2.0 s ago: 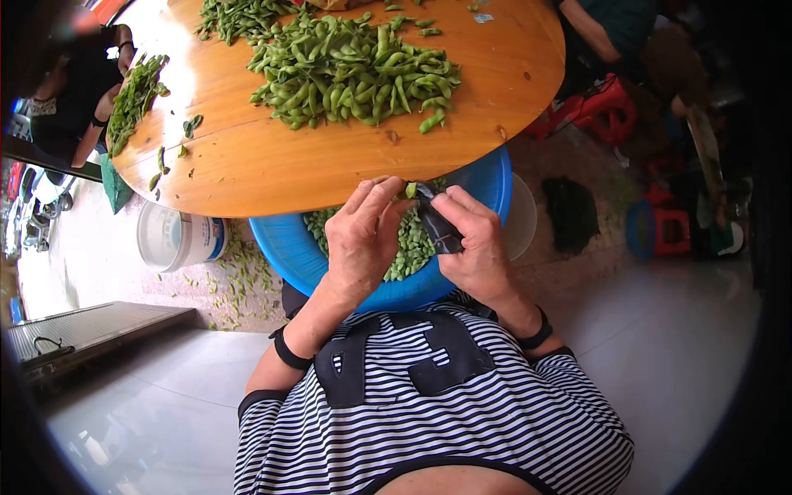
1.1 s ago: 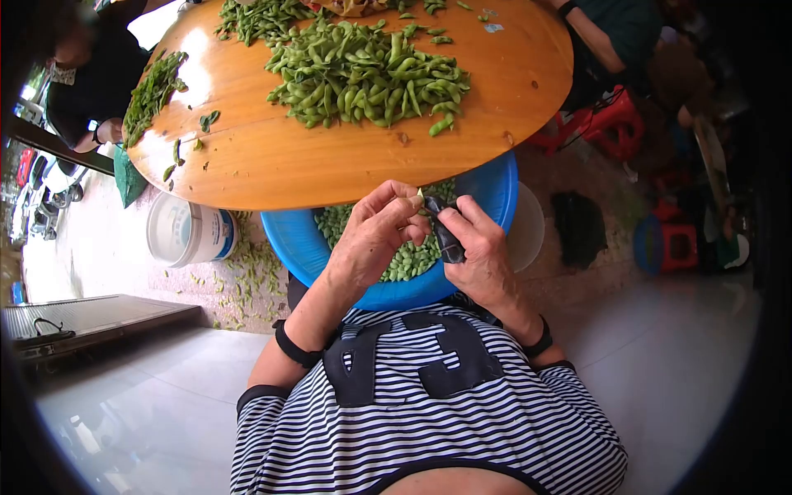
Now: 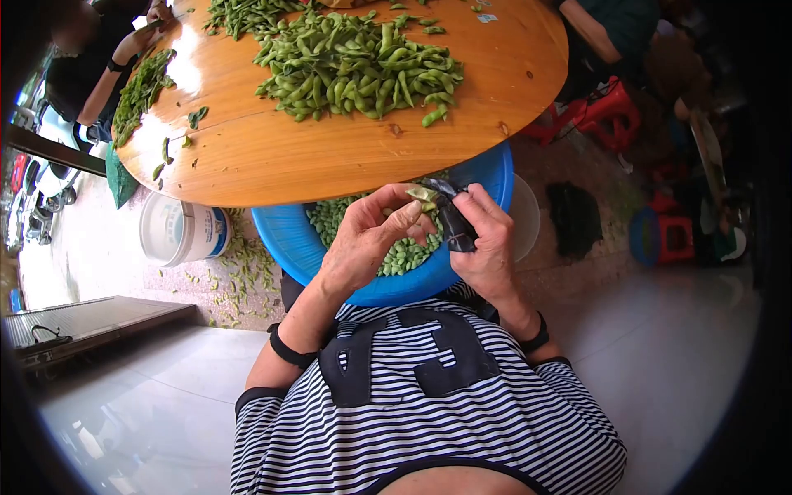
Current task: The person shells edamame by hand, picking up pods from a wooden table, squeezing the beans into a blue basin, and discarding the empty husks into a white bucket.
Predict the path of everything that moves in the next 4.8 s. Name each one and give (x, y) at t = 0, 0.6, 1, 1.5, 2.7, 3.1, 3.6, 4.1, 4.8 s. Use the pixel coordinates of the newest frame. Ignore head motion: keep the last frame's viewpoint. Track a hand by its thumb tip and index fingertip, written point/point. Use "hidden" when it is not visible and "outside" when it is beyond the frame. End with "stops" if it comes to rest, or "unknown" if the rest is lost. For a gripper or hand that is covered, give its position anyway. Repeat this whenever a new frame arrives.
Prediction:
green edamame pod: (422, 196) (427, 199) (438, 214) (432, 212) hidden hidden hidden hidden hidden
green edamame pod: (434, 116) (434, 116) (434, 116) (434, 116) (438, 112) (445, 131) (428, 172) (421, 187) (414, 192)
left hand: (415, 207)/(427, 201) (412, 205)/(411, 207) (416, 205)/(411, 207) (441, 231)/(431, 222) (444, 141)/(440, 138) (442, 136)/(435, 133) (421, 177)/(421, 187) (431, 196)/(423, 200) (414, 192)/(422, 204)
right hand: (453, 228)/(449, 200) (455, 212)/(453, 174) (449, 218)/(446, 188) (460, 222)/(441, 185) (576, 202)/(583, 181) (504, 193)/(485, 162) (464, 211)/(436, 188) (445, 218)/(433, 188) (447, 230)/(437, 200)

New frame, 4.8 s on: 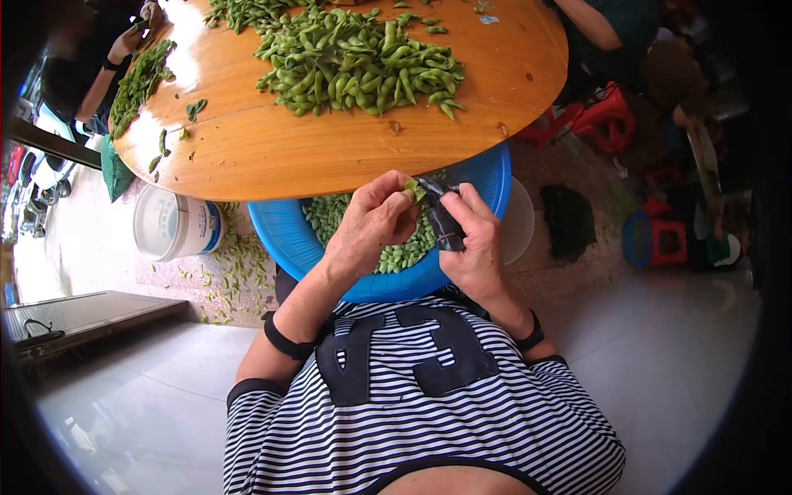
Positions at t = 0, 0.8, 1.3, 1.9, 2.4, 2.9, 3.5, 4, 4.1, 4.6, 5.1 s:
green edamame pod: (437, 98) (437, 98) (450, 118) (429, 144) (435, 184) (425, 187) (541, 195) hidden hidden hidden hidden
short green edamame pod: hidden hidden hidden hidden hidden hidden hidden (451, 220) (464, 214) (438, 189) (425, 182)
left hand: (414, 189)/(422, 201) (426, 133)/(437, 123) (438, 124)/(439, 109) (419, 153)/(414, 151) (424, 178)/(419, 191) (439, 194)/(416, 206) (431, 223)/(429, 216) (440, 226)/(435, 218) (455, 220)/(454, 215) (434, 197)/(431, 200) (428, 192)/(423, 196)
right hand: (446, 228)/(437, 198) (558, 227)/(560, 200) (504, 193)/(489, 167) (461, 190)/(432, 168) (481, 204)/(460, 165) (459, 222)/(445, 195) (552, 224)/(553, 199) (538, 223)/(533, 192) (516, 228)/(501, 203) (468, 228)/(450, 187) (459, 215)/(438, 187)

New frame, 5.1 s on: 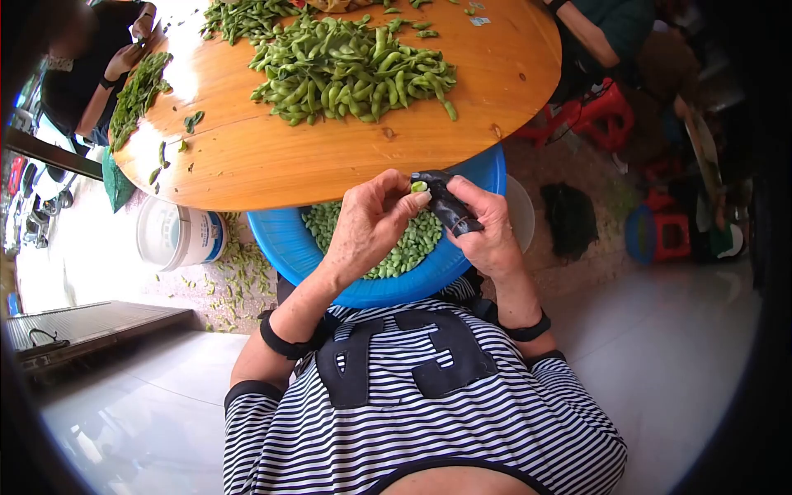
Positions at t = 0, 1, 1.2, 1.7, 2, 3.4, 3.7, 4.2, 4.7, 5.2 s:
short green edamame pod: (418, 187) (411, 185) (414, 188) (529, 178) hidden hidden hidden hidden hidden hidden
green edamame pod: (449, 110) (449, 110) (449, 110) (449, 110) (453, 109) (411, 159) (413, 168) (407, 174) (543, 189) hidden
left hand: (422, 197)/(417, 202) (404, 193)/(417, 183) (407, 196)/(419, 187) (429, 198)/(443, 194) (440, 108)/(453, 101) (394, 161)/(388, 145) (413, 177)/(410, 158) (401, 175)/(418, 164) (386, 140)/(385, 132) (375, 101)/(372, 95)
right hand: (453, 219)/(432, 192) (449, 220)/(436, 186) (448, 210)/(438, 185) (561, 213)/(558, 186) (560, 215)/(561, 189) (456, 183)/(426, 171) (439, 204)/(418, 177) (436, 214)/(428, 187) (554, 218)/(559, 191) (510, 193)/(493, 158)

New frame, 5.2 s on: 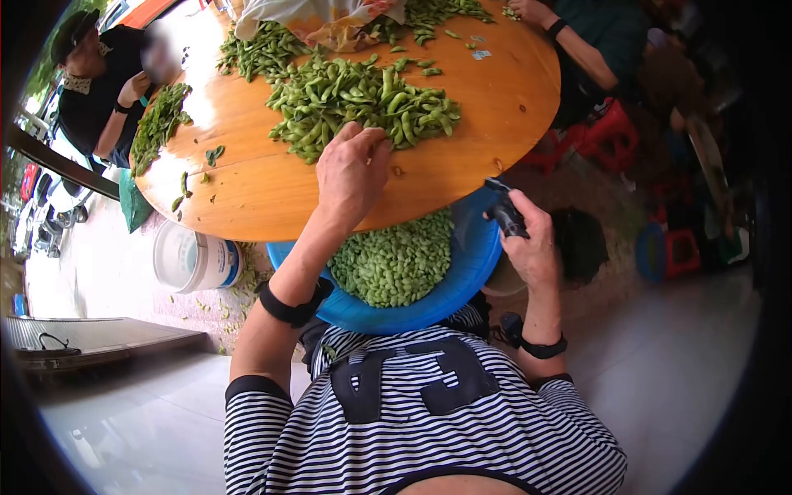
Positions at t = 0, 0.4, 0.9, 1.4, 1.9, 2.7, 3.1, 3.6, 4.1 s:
green edamame pod: hidden (422, 199) (425, 220) (417, 224) (412, 228) (424, 229) (427, 228) (433, 227) hidden
left hand: (383, 142)/(380, 136) (411, 209)/(416, 203) (409, 222)/(414, 220) (421, 232)/(416, 240) (410, 219)/(421, 231) (412, 223)/(428, 231) (417, 234)/(428, 232) (415, 242)/(427, 231) (418, 144)/(407, 141)
right hand: (510, 224)/(493, 192) (452, 241)/(431, 212) (459, 243)/(434, 212) (452, 258)/(429, 231) (440, 261)/(426, 230) (458, 252)/(442, 227) (475, 243)/(454, 212) (480, 244)/(456, 216) (559, 244)/(553, 215)

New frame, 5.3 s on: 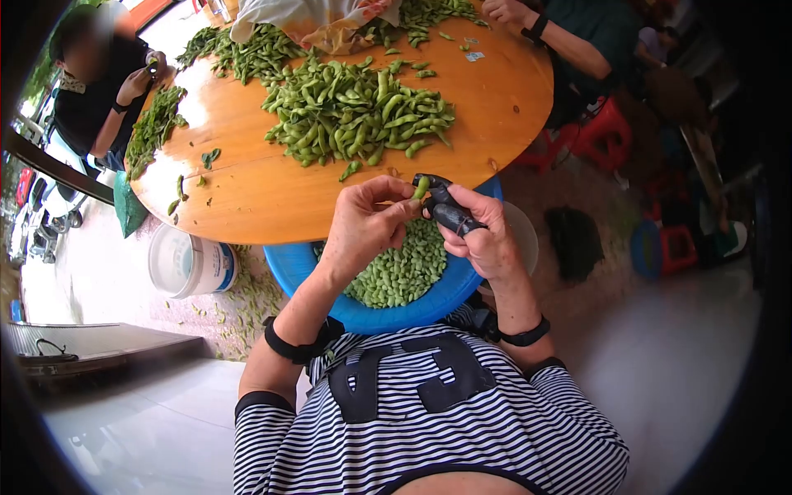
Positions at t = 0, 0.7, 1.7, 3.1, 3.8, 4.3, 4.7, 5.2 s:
green edamame pod: (421, 189) (427, 227) (411, 215) (506, 216) hidden hidden hidden hidden
green edamame pod: (350, 171) (350, 171) (350, 171) (350, 171) (383, 185) (417, 220) (419, 236) (418, 237)
left hand: (414, 202)/(414, 201) (413, 232)/(415, 236) (409, 216)/(429, 211) (390, 240)/(399, 227) (377, 189)/(374, 185) (407, 222)/(413, 225) (410, 237)/(416, 236) (419, 245)/(416, 244)
right hand: (454, 223)/(429, 209) (468, 239)/(447, 223) (432, 254)/(428, 219) (529, 243)/(519, 222) (455, 233)/(437, 205) (451, 255)/(427, 240) (457, 251)/(439, 235) (449, 266)/(438, 243)

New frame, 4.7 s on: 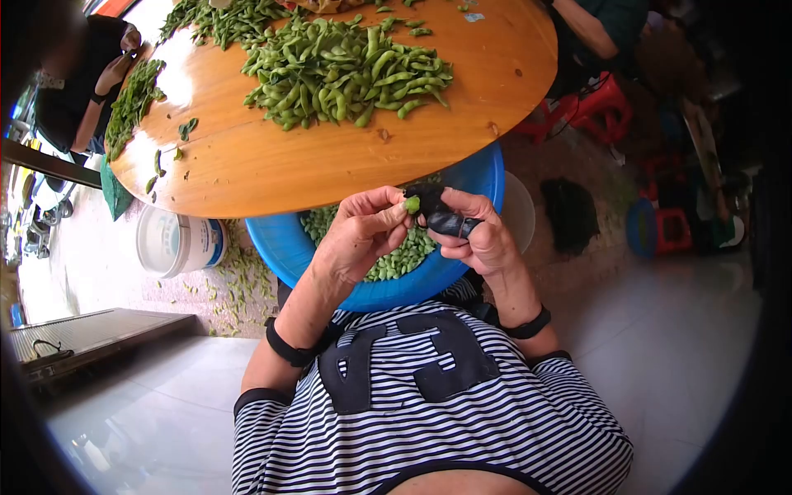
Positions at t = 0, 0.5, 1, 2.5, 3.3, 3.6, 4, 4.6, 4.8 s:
green edamame pod: (364, 116) (364, 116) (364, 116) (414, 176) (412, 194) (410, 190) (518, 184) hidden hidden
green edamame pod: (410, 108) (410, 108) (410, 108) (410, 108) (410, 108) (410, 108) (410, 108) (412, 156) (409, 168)
left hand: (402, 205)/(409, 204) (412, 215)/(410, 214) (412, 215)/(428, 206) (397, 189)/(394, 183) (410, 210)/(409, 186) (400, 201)/(424, 176) (403, 193)/(414, 181) (402, 159)/(406, 166) (400, 174)/(404, 183)
right hand: (455, 222)/(435, 204) (446, 238)/(433, 213) (446, 237)/(437, 207) (439, 205)/(418, 193) (436, 236)/(417, 210) (438, 229)/(428, 200) (530, 218)/(527, 195) (458, 207)/(432, 178) (441, 208)/(414, 183)

